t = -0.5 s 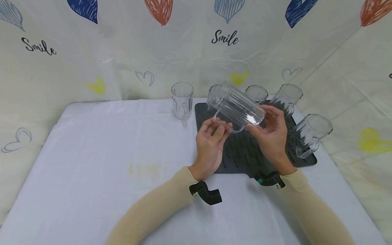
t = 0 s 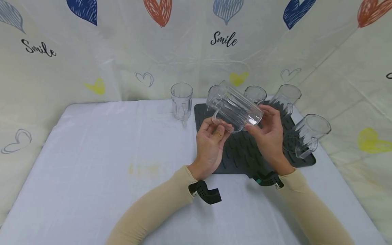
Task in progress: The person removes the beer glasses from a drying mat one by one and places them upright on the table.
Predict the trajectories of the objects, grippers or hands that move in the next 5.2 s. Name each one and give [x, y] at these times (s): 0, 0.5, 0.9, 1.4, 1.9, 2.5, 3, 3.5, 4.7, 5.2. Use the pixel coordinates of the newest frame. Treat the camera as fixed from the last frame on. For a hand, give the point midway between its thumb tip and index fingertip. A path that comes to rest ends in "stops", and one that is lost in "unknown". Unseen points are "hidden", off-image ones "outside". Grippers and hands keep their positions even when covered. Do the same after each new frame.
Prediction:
clear glass beer mug: [238, 108] [237, 107] [231, 103] [218, 96] [197, 89] [176, 86] [158, 86] [152, 90] [154, 101] [156, 102]
left hand: [227, 125] [228, 126] [225, 124] [213, 118] [195, 110] [176, 106] [161, 105] [155, 107] [156, 115] [158, 116]
right hand: [258, 115] [278, 109] [309, 102] [342, 101] [354, 114] [338, 133] [322, 145] [310, 150] [307, 152] [307, 153]

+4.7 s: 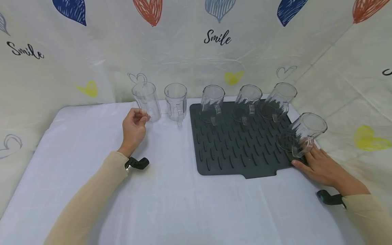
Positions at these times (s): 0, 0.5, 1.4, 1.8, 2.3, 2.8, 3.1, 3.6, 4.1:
left hand: [150, 116] [152, 118] [157, 118] [147, 113] [151, 101] [203, 112] [232, 127] [263, 140] [277, 144]

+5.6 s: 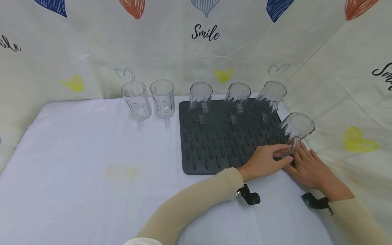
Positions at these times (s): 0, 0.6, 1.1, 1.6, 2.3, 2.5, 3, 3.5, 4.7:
clear glass beer mug: [293, 131] [292, 133] [293, 137] [288, 138] [275, 137] [270, 138] [259, 140] [246, 141] [230, 140]
left hand: [298, 153] [296, 154] [290, 156] [284, 158] [269, 158] [262, 160] [248, 164] [234, 165] [220, 158]
right hand: [292, 152] [293, 155] [291, 153] [293, 154] [293, 152] [294, 152] [294, 152] [294, 152] [286, 132]

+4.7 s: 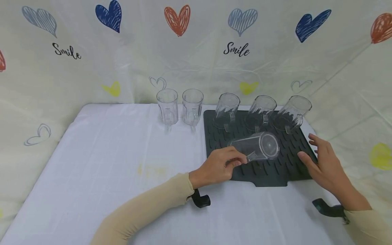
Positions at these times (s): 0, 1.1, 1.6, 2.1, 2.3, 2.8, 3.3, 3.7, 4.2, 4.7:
clear glass beer mug: [255, 148] [236, 140] [229, 140] [227, 141] [226, 143] [225, 144] [229, 138] [233, 133] [235, 126] [230, 123]
left hand: [249, 163] [232, 161] [227, 163] [226, 164] [226, 165] [228, 165] [233, 165] [223, 153] [216, 144] [224, 145]
right hand: [312, 143] [279, 136] [264, 139] [253, 146] [252, 146] [249, 146] [254, 142] [259, 137] [262, 131] [255, 129]

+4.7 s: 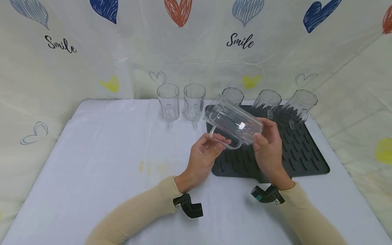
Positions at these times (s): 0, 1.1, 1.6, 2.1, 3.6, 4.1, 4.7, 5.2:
clear glass beer mug: [235, 120] [233, 119] [232, 117] [219, 113] [152, 91] [141, 86] [135, 91] [135, 97]
left hand: [228, 143] [224, 138] [221, 139] [211, 138] [162, 115] [150, 110] [141, 111] [141, 114]
right hand: [261, 126] [257, 128] [263, 126] [282, 128] [315, 146] [316, 154] unknown

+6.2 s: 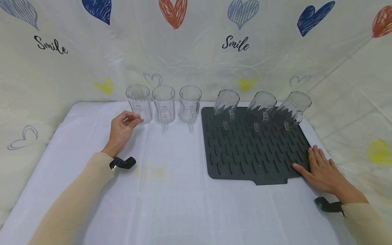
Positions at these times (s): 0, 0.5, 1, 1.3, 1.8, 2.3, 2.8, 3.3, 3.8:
left hand: [145, 119] [144, 120] [138, 116] [131, 110] [142, 101] [167, 97] [195, 95] [227, 95] [262, 103]

